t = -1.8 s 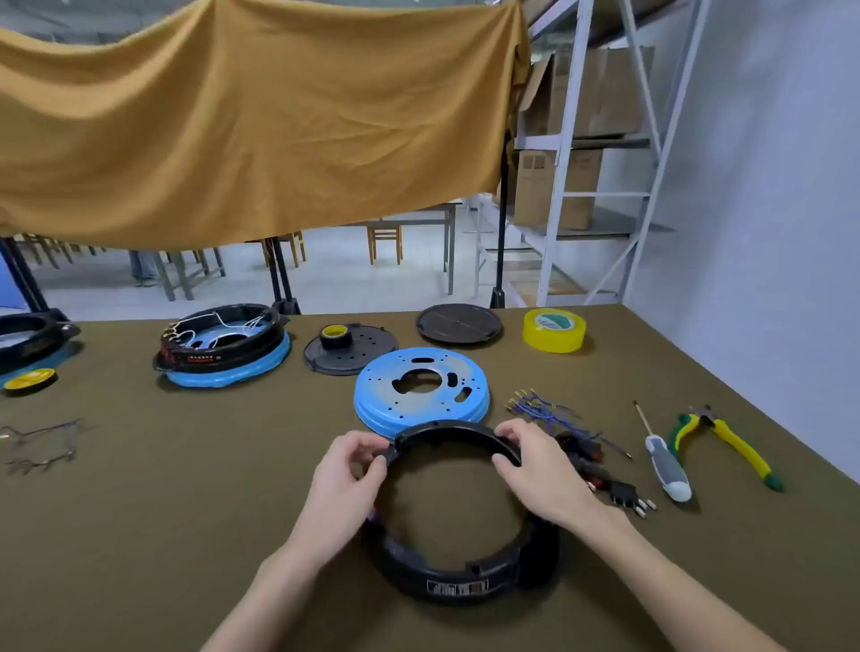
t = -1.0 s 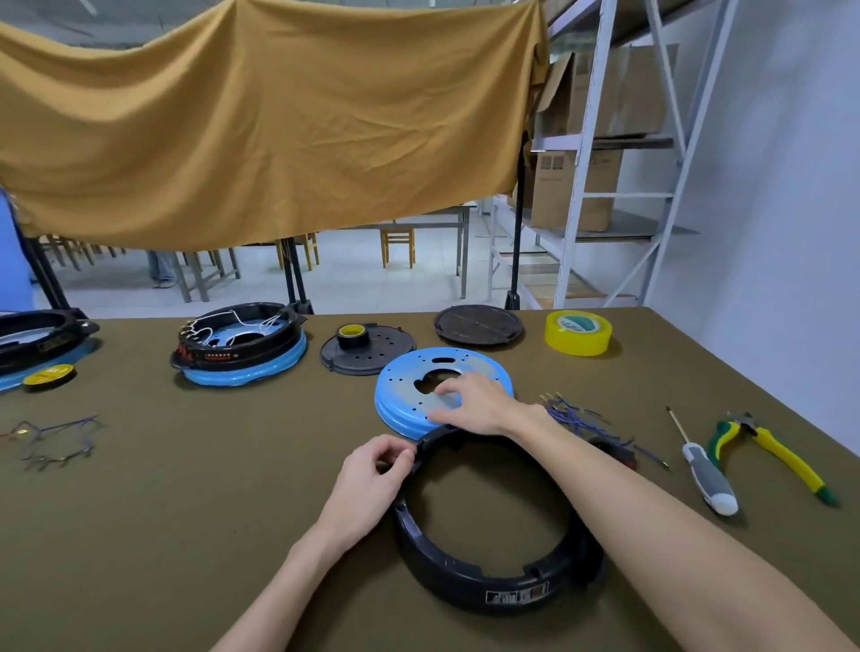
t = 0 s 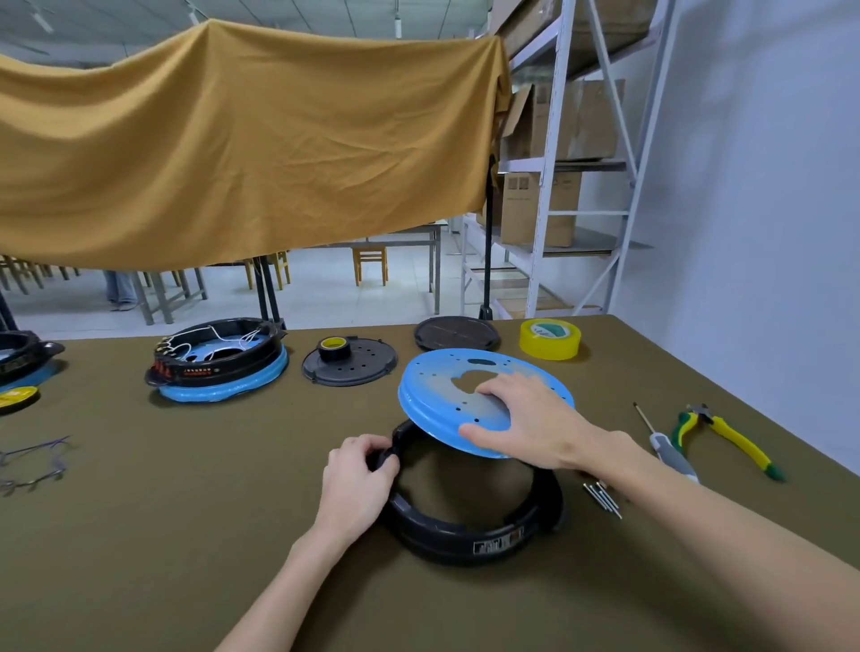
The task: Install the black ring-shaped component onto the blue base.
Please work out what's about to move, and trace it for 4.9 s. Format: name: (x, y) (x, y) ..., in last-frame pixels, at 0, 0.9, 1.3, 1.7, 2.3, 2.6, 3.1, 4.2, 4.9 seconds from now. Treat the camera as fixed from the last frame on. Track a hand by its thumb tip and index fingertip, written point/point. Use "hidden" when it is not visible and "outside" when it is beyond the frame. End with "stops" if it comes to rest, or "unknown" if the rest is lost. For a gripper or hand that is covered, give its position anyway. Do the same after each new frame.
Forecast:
black plastic ring: (468, 491) (367, 428) (381, 413) (424, 433) (436, 431) (457, 441) (467, 436) (460, 380) (462, 397)
round blue base: (485, 399) (527, 461) (488, 483) (482, 482) (463, 475) stops
left hand: (390, 453)/(393, 440) (402, 465)/(396, 456) (409, 430)/(403, 426) (461, 467)/(449, 455) (370, 422)/(361, 408) (386, 441)/(380, 412) (394, 428)/(389, 398) (367, 405)/(398, 418) (369, 417)/(391, 405)
right hand: (464, 426)/(473, 396) (505, 502)/(506, 452) (460, 538)/(475, 485) (510, 531)/(513, 438) (499, 410)/(525, 388) (498, 427)/(517, 404) (525, 422)/(541, 388) (566, 373)/(545, 357) (570, 360)/(543, 358)

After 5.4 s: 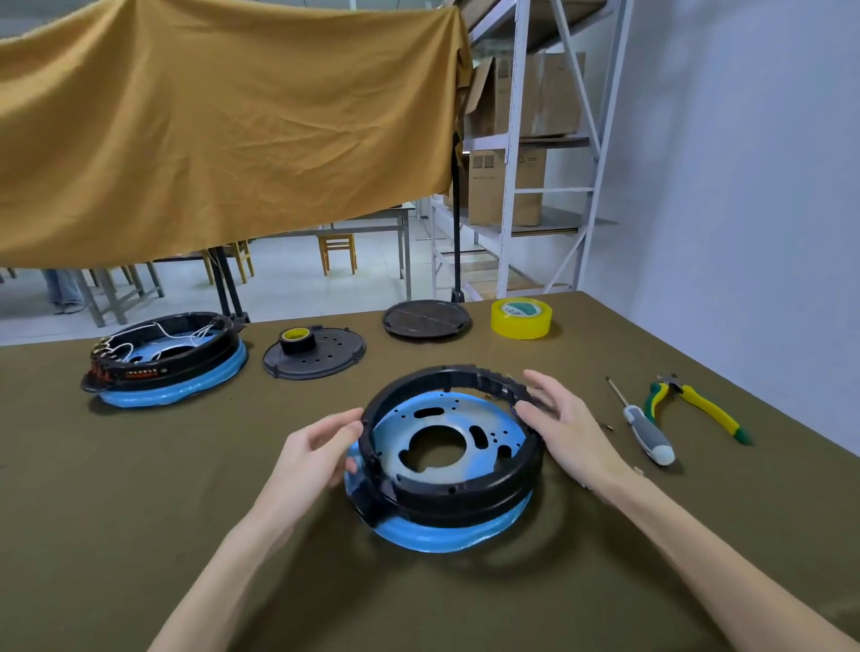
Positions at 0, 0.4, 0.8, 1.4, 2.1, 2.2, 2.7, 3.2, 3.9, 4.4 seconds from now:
black plastic ring: (447, 445) (429, 452) (423, 446) (437, 457) (438, 455) (438, 454) (432, 466) (441, 446) (447, 441) (440, 436)
left hand: (356, 422)/(369, 407) (350, 430)/(360, 404) (339, 434)/(349, 415) (365, 428)/(376, 403) (367, 417)/(365, 415) (363, 416)/(360, 419) (355, 435)/(359, 421) (373, 420)/(386, 396) (374, 406)/(386, 391) (364, 410)/(365, 394)
right hand: (514, 402)/(516, 369) (499, 427)/(500, 385) (485, 416)/(478, 382) (515, 422)/(516, 405) (509, 418)/(509, 409) (506, 414)/(503, 406) (511, 419)/(510, 401) (519, 411)/(515, 406) (528, 412)/(531, 408) (517, 405)/(521, 395)

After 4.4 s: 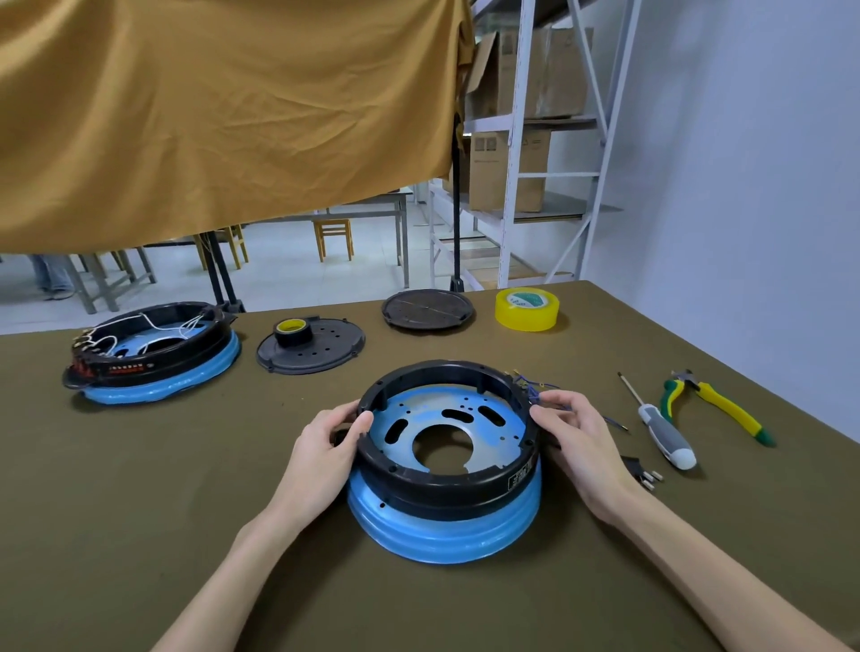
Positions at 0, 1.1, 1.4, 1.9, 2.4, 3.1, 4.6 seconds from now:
black plastic ring: (446, 438) (440, 459) (442, 459) (441, 455) stops
left hand: (365, 410)/(366, 393) (358, 418)/(383, 410) (358, 416)/(381, 407) (355, 417)/(375, 406) (358, 419)/(374, 405) (357, 419)/(369, 403) (478, 493)/(473, 486)
right hand: (528, 406)/(533, 395) (524, 437)/(531, 419) (529, 431)/(529, 418) (522, 421)/(510, 409) (525, 418)/(514, 411) (466, 399)/(475, 394) (510, 407)/(509, 408)

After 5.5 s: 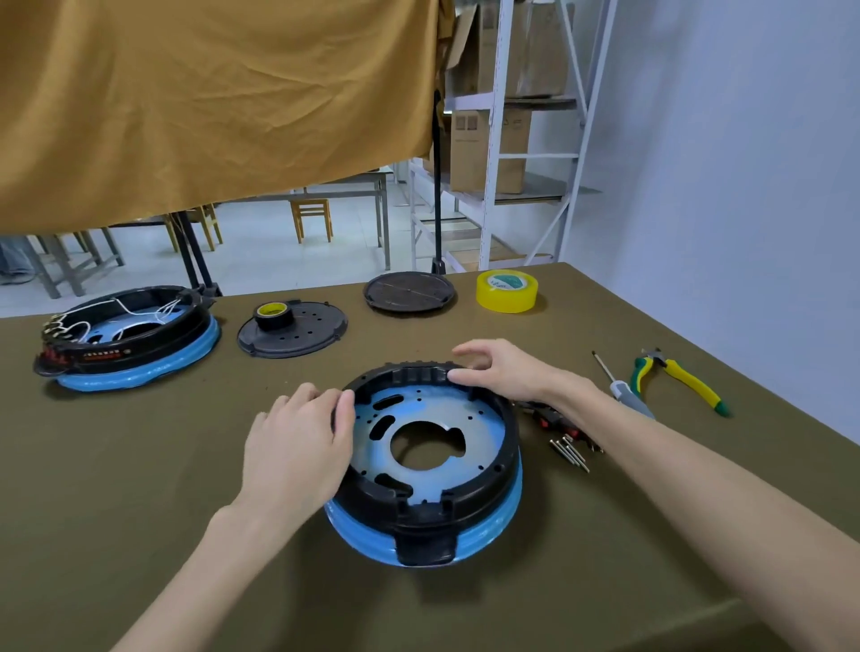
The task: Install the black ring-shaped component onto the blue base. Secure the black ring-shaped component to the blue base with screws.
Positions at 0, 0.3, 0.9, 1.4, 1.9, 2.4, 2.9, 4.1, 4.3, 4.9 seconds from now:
black plastic ring: (425, 448) (422, 448) (419, 444) (419, 443) (421, 441) (416, 441) (405, 430) (394, 398) stops
round blue base: (425, 467) (422, 468) (417, 463) (417, 463) (418, 462) (412, 461) (404, 453) (396, 418) stops
small metal screw: hidden hidden hidden hidden hidden hidden hidden (572, 439) (570, 437) (525, 405)
left hand: (342, 390)/(343, 413) (389, 370)/(397, 358) (368, 393)/(367, 366) (369, 391)/(367, 368) (369, 409)/(355, 380) (370, 396)/(352, 359) (477, 484)/(446, 412) (478, 407)/(432, 390) (477, 400)/(430, 392) (461, 444)/(447, 376)
right hand: (449, 372)/(452, 358) (489, 379)/(511, 409) (463, 355)/(487, 381) (460, 357)/(489, 381) (438, 352)/(469, 370) (454, 369)/(453, 393) (466, 372)/(476, 398) (586, 437)/(579, 442) (588, 437)/(573, 438) (542, 394)/(538, 402)

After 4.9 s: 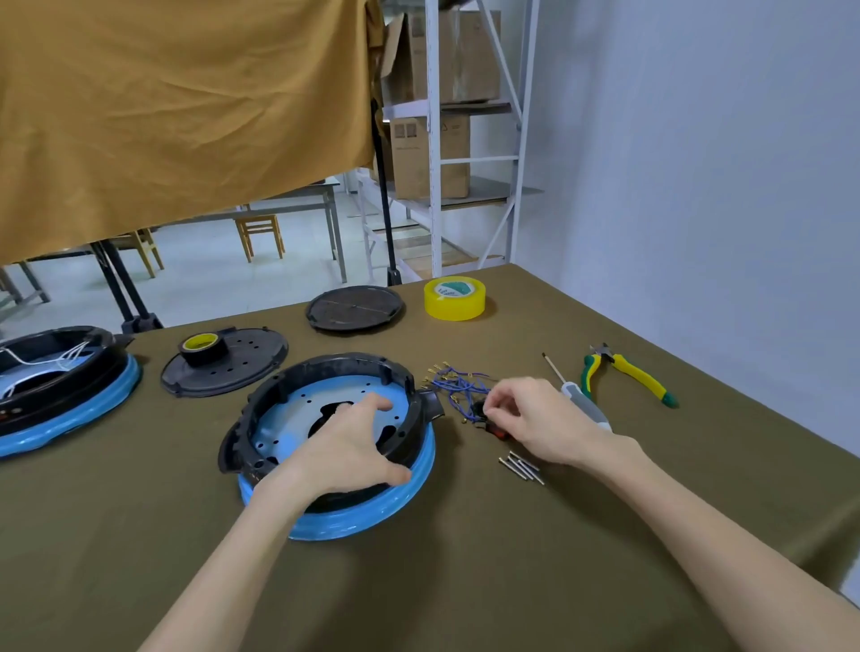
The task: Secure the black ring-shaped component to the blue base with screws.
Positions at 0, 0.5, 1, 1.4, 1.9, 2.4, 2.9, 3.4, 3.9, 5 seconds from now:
small metal screw: (472, 423) (426, 398) (416, 419) (412, 417) hidden hidden hidden hidden hidden hidden
left hand: (409, 473)/(391, 398) (410, 447)/(402, 405) (399, 424)/(412, 413) (399, 420)/(412, 414) (393, 428)/(405, 422) (399, 426)/(417, 422) (394, 441)/(416, 420) (399, 461)/(405, 434) (394, 480)/(391, 436) (369, 482)/(379, 393)
right hand: (491, 407)/(488, 416) (433, 402)/(427, 398) (423, 424)/(414, 422) (409, 420)/(400, 427) (422, 417)/(437, 427) (412, 414)/(426, 431) (413, 419)/(420, 440) (409, 420)/(422, 445) (404, 429)/(412, 436) (398, 399)/(406, 418)

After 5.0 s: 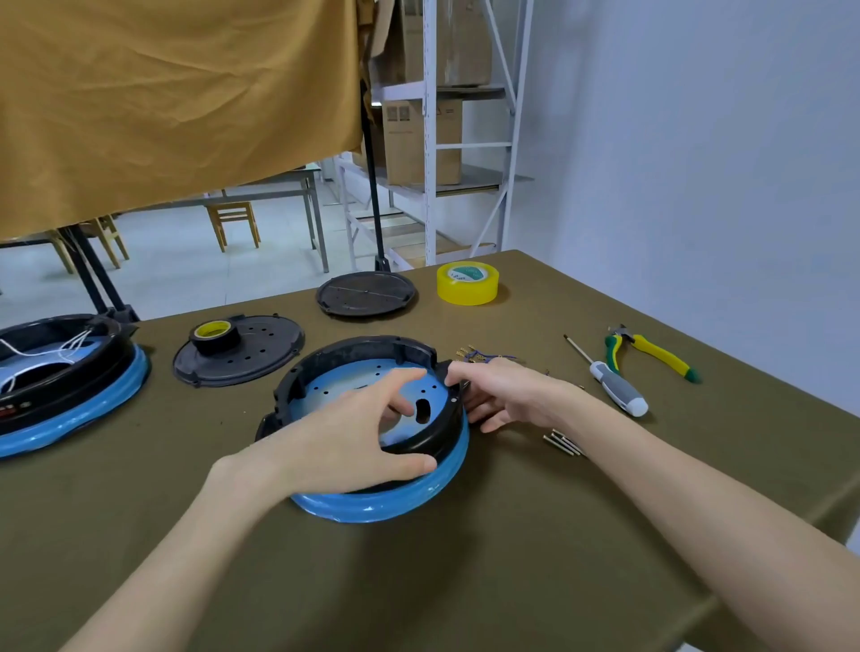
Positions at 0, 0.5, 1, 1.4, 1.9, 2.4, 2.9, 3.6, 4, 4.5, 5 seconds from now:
black plastic ring: (368, 411) (375, 437) (397, 456) (395, 457) (405, 437) (401, 456) (399, 455) stops
round blue base: (375, 436) (376, 453) (394, 469) stops
left hand: (436, 461)/(432, 374) (335, 388)/(310, 364) (338, 414)/(307, 423) (301, 418)/(298, 421) (304, 407)/(303, 403) (307, 416)/(310, 417) (306, 416)/(307, 421) (343, 387)/(332, 357) (449, 399)/(455, 361) (445, 405)/(452, 361) (430, 416)/(392, 447)
right hand: (446, 380)/(447, 400) (442, 374)/(441, 387) (426, 362)/(430, 371) (447, 365)/(439, 380) (455, 341)/(439, 352) (460, 367)/(443, 367) (455, 364)/(439, 366) (452, 370)/(446, 374) (452, 370)/(462, 395) (465, 376)/(471, 415) (458, 378)/(463, 405)

